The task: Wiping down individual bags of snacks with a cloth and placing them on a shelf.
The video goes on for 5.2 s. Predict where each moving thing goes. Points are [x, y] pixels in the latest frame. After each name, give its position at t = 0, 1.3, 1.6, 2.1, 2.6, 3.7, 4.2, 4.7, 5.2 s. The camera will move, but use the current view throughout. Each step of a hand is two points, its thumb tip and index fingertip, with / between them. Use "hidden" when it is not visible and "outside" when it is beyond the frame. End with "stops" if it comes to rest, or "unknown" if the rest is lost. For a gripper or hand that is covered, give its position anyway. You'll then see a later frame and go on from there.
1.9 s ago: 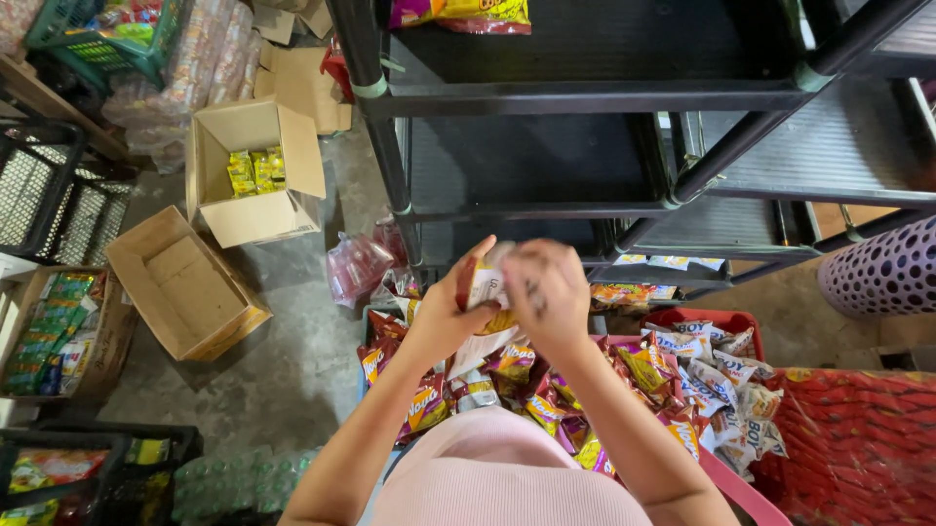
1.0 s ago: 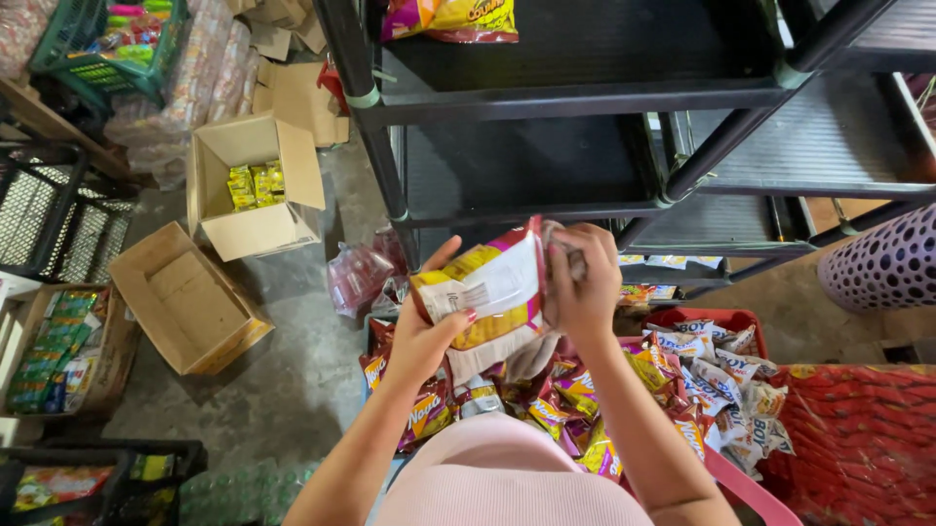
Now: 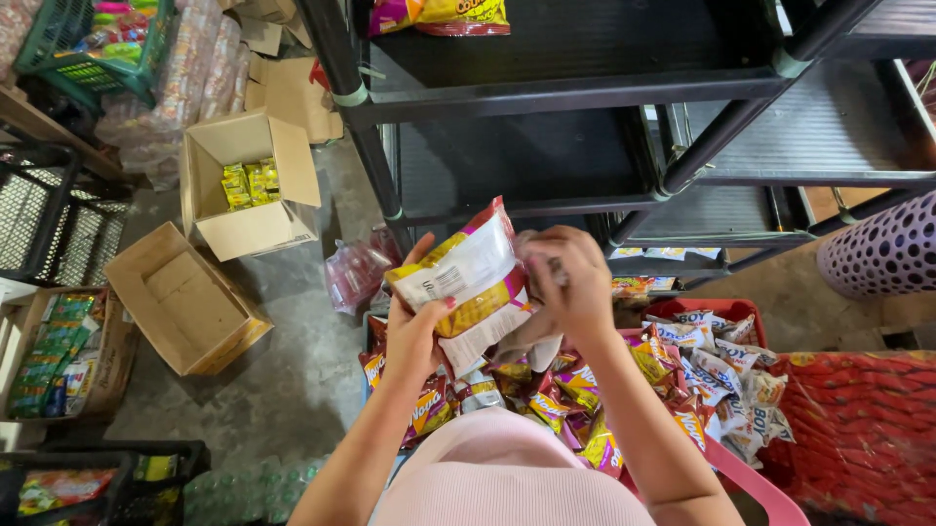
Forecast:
maroon and yellow Nova snack bag: [465, 285] [459, 286] [450, 277] [453, 279] [444, 271] [481, 263] [453, 272] [470, 283] [478, 293]
brownish-grey cloth: [535, 314] [535, 315] [523, 321] [525, 323] [540, 328] [541, 320] [530, 304] [520, 343] [536, 352]
left hand: [452, 302]/[423, 241] [457, 301]/[427, 245] [444, 305]/[416, 240] [448, 306]/[420, 245] [426, 282]/[391, 243] [451, 270]/[422, 236] [422, 277]/[417, 250] [417, 303]/[426, 256] [432, 304]/[418, 263]
right hand: [531, 257]/[528, 245] [527, 246]/[527, 233] [526, 274]/[520, 265] [530, 278]/[517, 272] [550, 271]/[542, 263] [532, 306]/[524, 289] [522, 293]/[519, 269] [523, 290]/[523, 277] [551, 280]/[549, 271]

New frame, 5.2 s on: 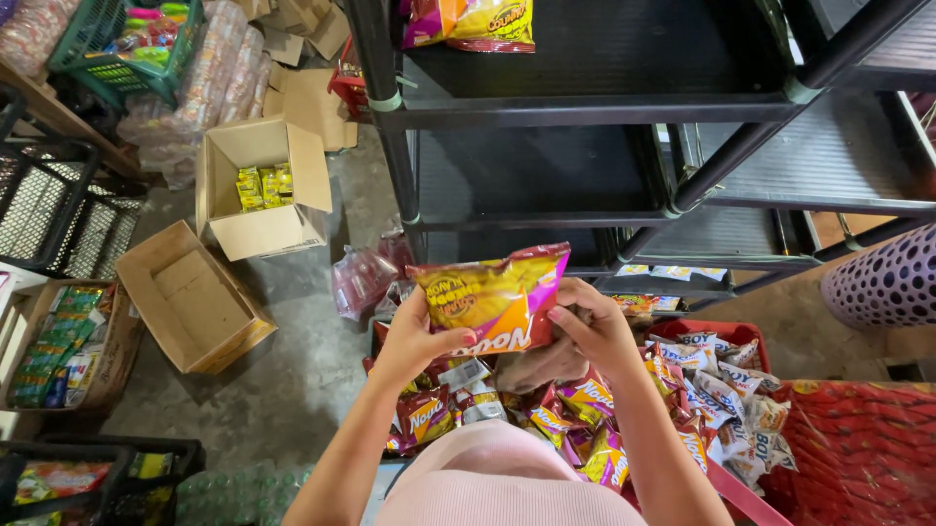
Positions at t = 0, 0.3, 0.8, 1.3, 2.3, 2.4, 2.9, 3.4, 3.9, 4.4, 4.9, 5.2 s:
maroon and yellow Nova snack bag: [490, 300] [486, 280] [432, 243] [481, 276] [498, 295] [485, 287] [494, 289] [481, 275] [482, 257] [478, 258] stops
brownish-grey cloth: [544, 361] [547, 353] [603, 289] [519, 310] [564, 282] [530, 318] [532, 327] [521, 327] [496, 335] [513, 338] [530, 317] [496, 343]
left hand: [445, 308]/[433, 268] [468, 310]/[450, 268] [442, 277]/[413, 241] [503, 320]/[479, 284] [500, 343]/[476, 269] [492, 328]/[464, 259] [501, 332]/[475, 267] [496, 309]/[474, 282] [458, 281]/[477, 268] [440, 251]/[475, 256] [434, 252]/[475, 262] [430, 257]/[470, 259]
right hand: [562, 291]/[560, 282] [574, 287]/[571, 278] [685, 284]/[694, 248] [511, 263]/[515, 250] [569, 244]/[571, 235] [532, 268]/[545, 255] [539, 242]/[545, 231] [529, 263]/[530, 254] [484, 328]/[488, 320] [526, 296]/[525, 287] [544, 268]/[549, 258] [485, 335]/[481, 331]

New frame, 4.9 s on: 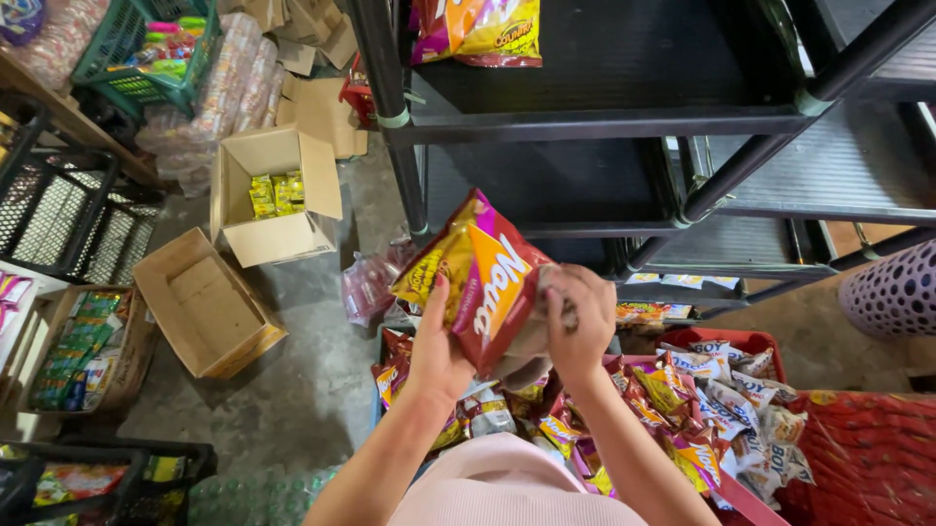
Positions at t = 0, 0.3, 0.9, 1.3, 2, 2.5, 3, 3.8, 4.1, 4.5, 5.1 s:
maroon and yellow Nova snack bag: [475, 278] [476, 272] [468, 271] [469, 286] [488, 301] [483, 321] [484, 325] [471, 301] [454, 276] [516, 263] [581, 275]
brownish-grey cloth: [532, 336] [498, 362] [489, 352] [512, 360] [510, 350] [530, 354] [530, 336] [531, 352] [533, 366] [524, 397] [571, 381]
left hand: [436, 269]/[477, 278] [432, 273]/[473, 275] [429, 275]/[464, 276] [459, 289]/[463, 276] [494, 334]/[471, 283] [490, 347]/[471, 296] [485, 347]/[471, 304] [457, 310]/[448, 284] [430, 312]/[435, 280] [488, 336]/[437, 256] [494, 386]/[418, 175]
right hand: [547, 286]/[552, 276] [486, 354]/[482, 350] [480, 343]/[470, 341] [518, 305]/[510, 300] [502, 306]/[497, 295] [506, 293]/[504, 283] [517, 269]/[519, 265] [543, 293]/[537, 284] [522, 321]/[521, 312] [538, 346]/[523, 306] [611, 351]/[592, 317]

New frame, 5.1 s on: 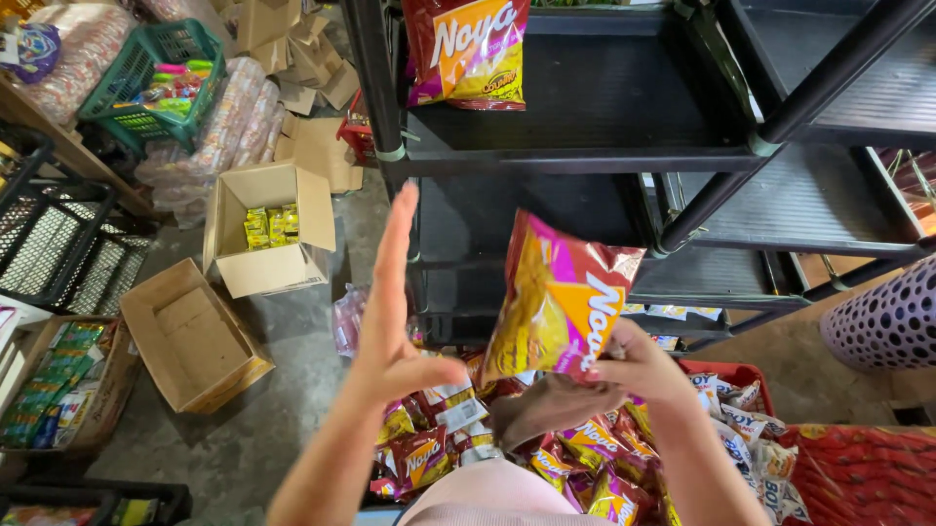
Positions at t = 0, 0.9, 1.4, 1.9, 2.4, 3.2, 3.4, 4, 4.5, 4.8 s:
maroon and yellow Nova snack bag: [560, 302] [567, 278] [573, 268] [570, 203] [516, 75] [465, 70] stops
brownish-grey cloth: [553, 406] [601, 371] [600, 349] [635, 297] [606, 197] [572, 214] [567, 212] [561, 214] stops
left hand: [467, 399]/[399, 205] [550, 279]/[535, 229] [550, 266]/[535, 241] [520, 175]/[520, 159] [470, 32]/[456, 2] [394, 14]/[394, 15] [398, 11]/[390, 7] [392, 17]/outside [383, 22]/[370, 7] [383, 17]/[383, 22]
right hand: [590, 376]/[571, 343] [634, 325]/[605, 285] [618, 284]/[615, 262] [658, 193]/[647, 173] [606, 41]/[607, 39] [502, 106]/[507, 82] [495, 84]/[512, 67] [494, 101]/[492, 73] [487, 95]/[497, 67] [494, 101]/[502, 64]

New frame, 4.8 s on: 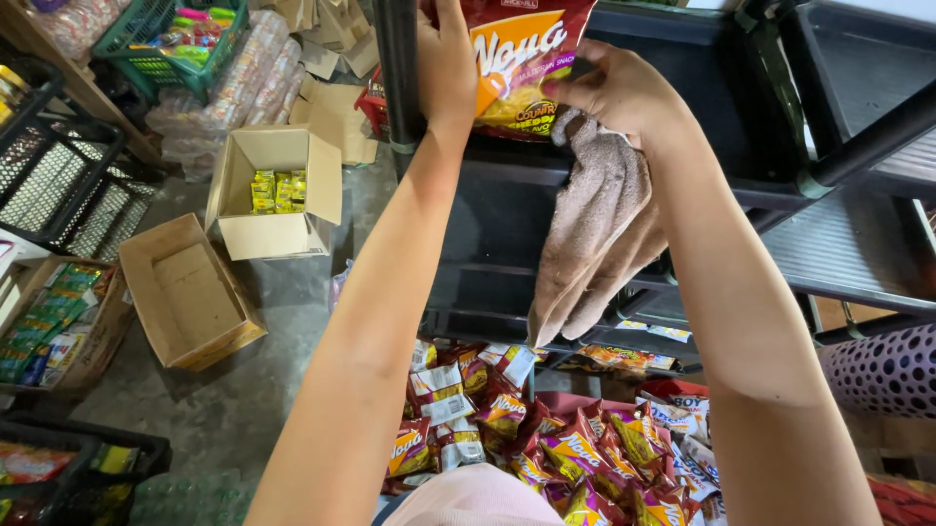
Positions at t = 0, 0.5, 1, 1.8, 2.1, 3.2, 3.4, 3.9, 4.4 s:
maroon and yellow Nova snack bag: [522, 66] [467, 105] stops
brownish-grey cloth: [597, 222] [595, 235] [654, 317] [512, 409] [514, 396] [515, 438] [517, 421] [498, 349] [494, 352]
maroon and yellow Nova snack bag: [440, 394] [440, 394] [440, 394] [440, 394] [457, 326] [460, 366] [464, 351] [453, 329] [448, 325]
left hand: outside [558, 91]/[505, 14] [510, 335]/[523, 315] [481, 356]/[432, 297] [463, 349]/[421, 313] [445, 397]/[444, 372] [464, 381]/[457, 348] [443, 349]/[447, 337] [426, 325]/[419, 322]
right hand: [546, 96]/[560, 56] [555, 130]/[589, 86] [648, 333]/[735, 190] [460, 365]/[466, 310] [477, 353]/[493, 299] [489, 381]/[509, 358] [499, 350]/[503, 349] [534, 339]/[543, 319] [499, 300]/[512, 289]

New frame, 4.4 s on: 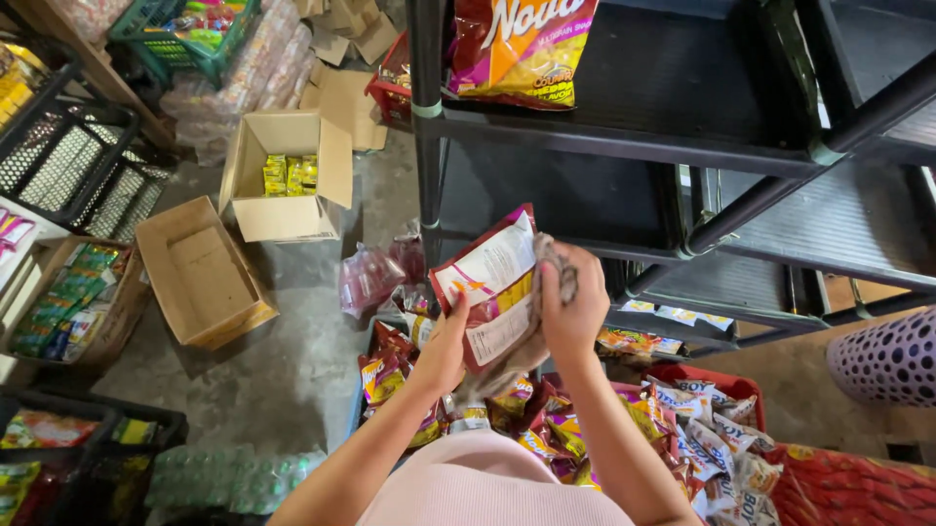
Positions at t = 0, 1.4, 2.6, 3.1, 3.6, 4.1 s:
brownish-grey cloth: [538, 314] [532, 314] [467, 330] [520, 319] [488, 338] [491, 359]
maroon and yellow Nova snack bag: [490, 289] [502, 309] [473, 270] [478, 284] [487, 287] [478, 283]
left hand: [469, 289]/[455, 289] [471, 323]/[499, 310] [407, 274]/[454, 276] [397, 269]/[445, 268] [405, 278]/[456, 276] [414, 283]/[450, 279]
right hand: [543, 262]/[556, 251] [519, 263]/[524, 250] [459, 335]/[464, 316] [534, 273]/[540, 260] [486, 336]/[489, 324] [472, 337]/[480, 357]

